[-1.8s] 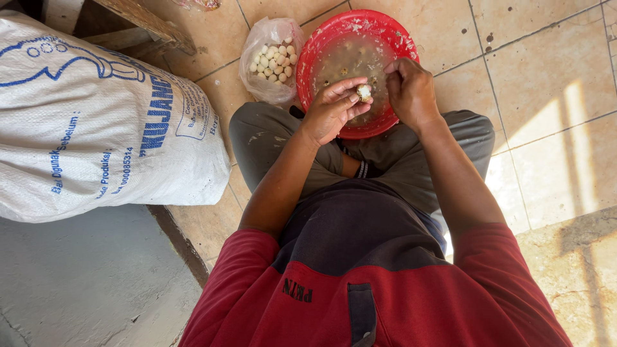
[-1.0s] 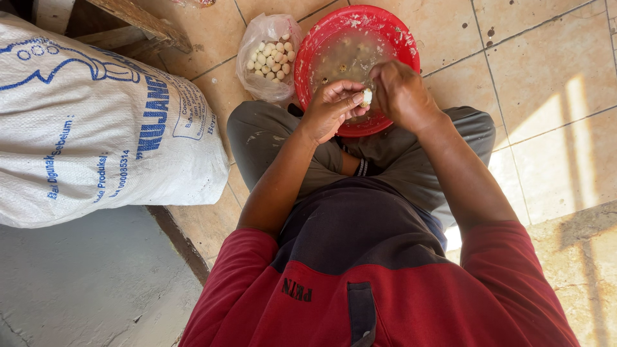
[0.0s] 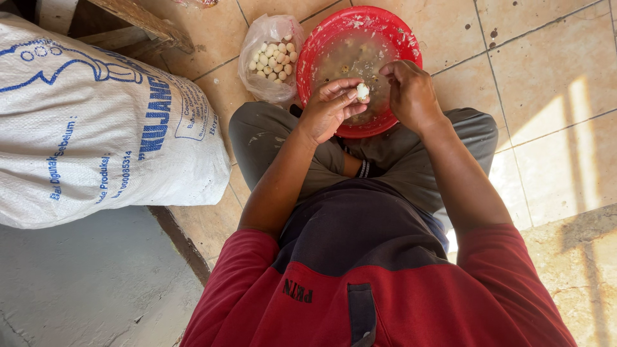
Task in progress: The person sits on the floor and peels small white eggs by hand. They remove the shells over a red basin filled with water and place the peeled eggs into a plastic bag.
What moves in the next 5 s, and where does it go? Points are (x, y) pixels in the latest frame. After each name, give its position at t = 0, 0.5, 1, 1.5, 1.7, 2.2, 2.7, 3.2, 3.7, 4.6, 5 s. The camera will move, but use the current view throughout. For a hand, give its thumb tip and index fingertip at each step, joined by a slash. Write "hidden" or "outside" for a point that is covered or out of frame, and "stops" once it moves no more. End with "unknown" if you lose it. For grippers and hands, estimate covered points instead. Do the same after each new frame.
small white quail egg: (362, 91) (367, 98) (367, 100) (363, 95) (364, 96) (370, 100) (363, 98) (361, 99) (366, 101) (366, 105) (368, 106)
left hand: (351, 94)/(360, 84) (359, 100)/(364, 90) (358, 100)/(369, 91) (353, 98)/(356, 89) (359, 103)/(362, 89) (366, 107)/(369, 92) (356, 98)/(363, 88) (355, 98)/(354, 93) (360, 101)/(359, 95) (358, 105)/(358, 96) (361, 106)/(362, 98)
right hand: (389, 77)/(384, 71) (375, 92)/(373, 87) (378, 94)/(377, 88) (393, 85)/(385, 79) (375, 96)/(374, 91) (379, 94)/(382, 88) (389, 85)/(386, 81) (369, 101)/(369, 93) (375, 99)/(374, 95) stops

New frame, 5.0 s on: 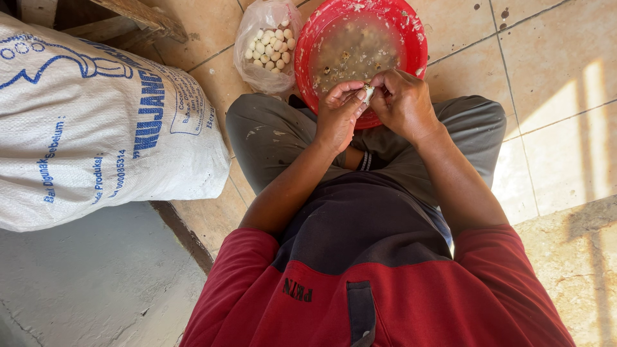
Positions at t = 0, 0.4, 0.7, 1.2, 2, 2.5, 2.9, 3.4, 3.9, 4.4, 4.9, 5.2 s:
small white quail egg: (367, 93) (366, 92) (359, 90) (363, 88) (367, 92) (354, 87) (356, 90) (363, 91) (303, 56) hidden hidden hidden
left hand: (360, 94)/(361, 85) (359, 93)/(367, 85) (351, 90)/(360, 82) (356, 95)/(355, 84) (362, 92)/(369, 80) (351, 89)/(352, 81) (356, 93)/(351, 86) (356, 92)/(365, 76) (302, 54)/(303, 46) (295, 40)/(280, 27) (333, 99)/(354, 71) (346, 80)/(349, 66)
right hand: (378, 89)/(377, 85) (381, 94)/(382, 89) (393, 80)/(391, 75) (370, 92)/(373, 84) (380, 97)/(381, 89) (376, 91)/(377, 83) (368, 93)/(368, 88) (382, 84)/(383, 81) (397, 83)/(395, 77) (384, 70)/(382, 53) (372, 79)/(370, 64) (351, 109)/(350, 103)

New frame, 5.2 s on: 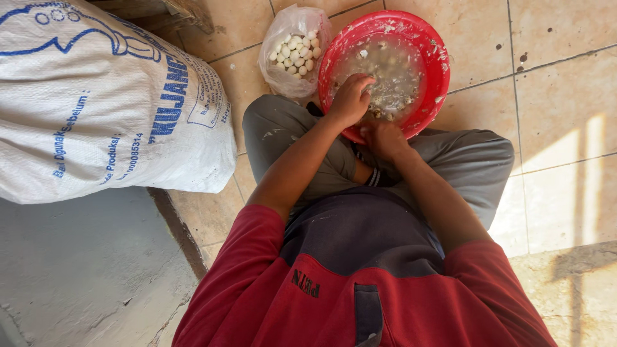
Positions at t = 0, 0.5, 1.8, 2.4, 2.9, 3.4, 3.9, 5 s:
left hand: (369, 93)/(373, 81) (368, 90)/(368, 78) (314, 43)/(313, 39) (364, 98)/(364, 86) (372, 115)/(375, 101) (382, 117)/(382, 101) (372, 106)/(385, 95) (379, 117)/(389, 102)
right hand: (369, 121)/(369, 114) (357, 132)/(360, 128) (362, 119)/(361, 109) (355, 133)/(356, 125) (387, 105)/(381, 102) (394, 109)/(399, 107) (394, 107)/(399, 103) (402, 109)/(404, 101)

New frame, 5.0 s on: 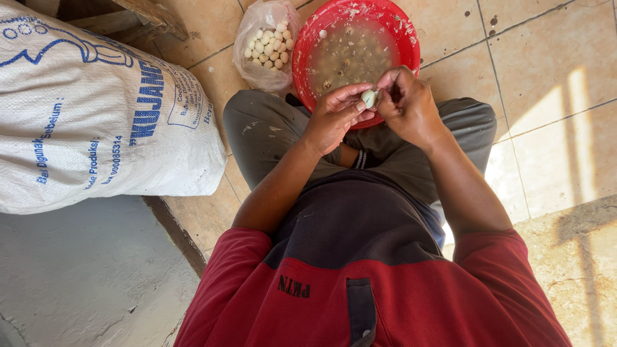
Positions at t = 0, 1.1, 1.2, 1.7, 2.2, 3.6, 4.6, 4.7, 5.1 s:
right hand: (384, 92)/(384, 84) (373, 96)/(375, 90) (373, 96)/(375, 89) (379, 98)/(385, 93) (382, 101)/(383, 96) (388, 89)/(384, 84) (385, 98)/(383, 95) (391, 92)/(387, 92) (379, 103)/(379, 98)

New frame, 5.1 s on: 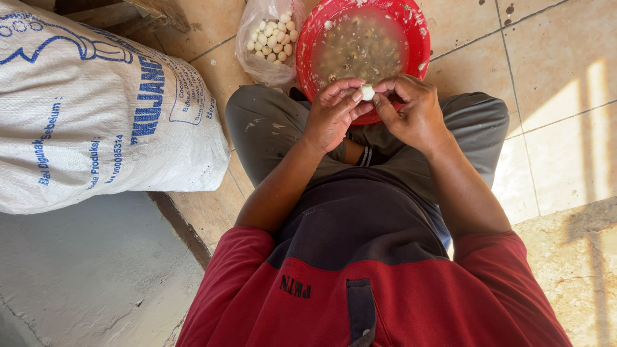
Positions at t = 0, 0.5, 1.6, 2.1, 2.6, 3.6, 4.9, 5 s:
left hand: (356, 95)/(362, 83) (361, 98)/(365, 87) (356, 95)/(364, 82) (360, 97)/(365, 82) (363, 103)/(364, 87) (367, 107)/(366, 94) (358, 100)/(363, 84) (358, 99)/(364, 85)

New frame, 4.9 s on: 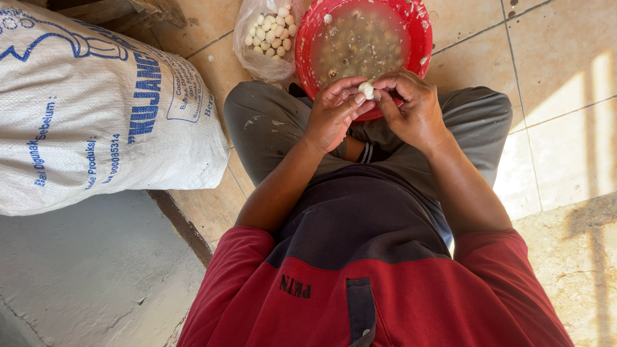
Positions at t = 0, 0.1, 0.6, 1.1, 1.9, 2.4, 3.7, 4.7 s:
left hand: (359, 96)/(364, 79) (359, 94)/(364, 80) (367, 103)/(369, 81) (369, 105)/(368, 87) (361, 96)/(370, 83) (368, 104)/(369, 79) (373, 110)/(375, 90) (353, 91)/(356, 77)
right hand: (380, 91)/(378, 85) (383, 90)/(378, 85) (380, 93)/(380, 87) (377, 94)/(378, 90) (382, 92)/(382, 86) (388, 80)/(388, 77) (380, 94)/(386, 89) (389, 82)/(388, 79)

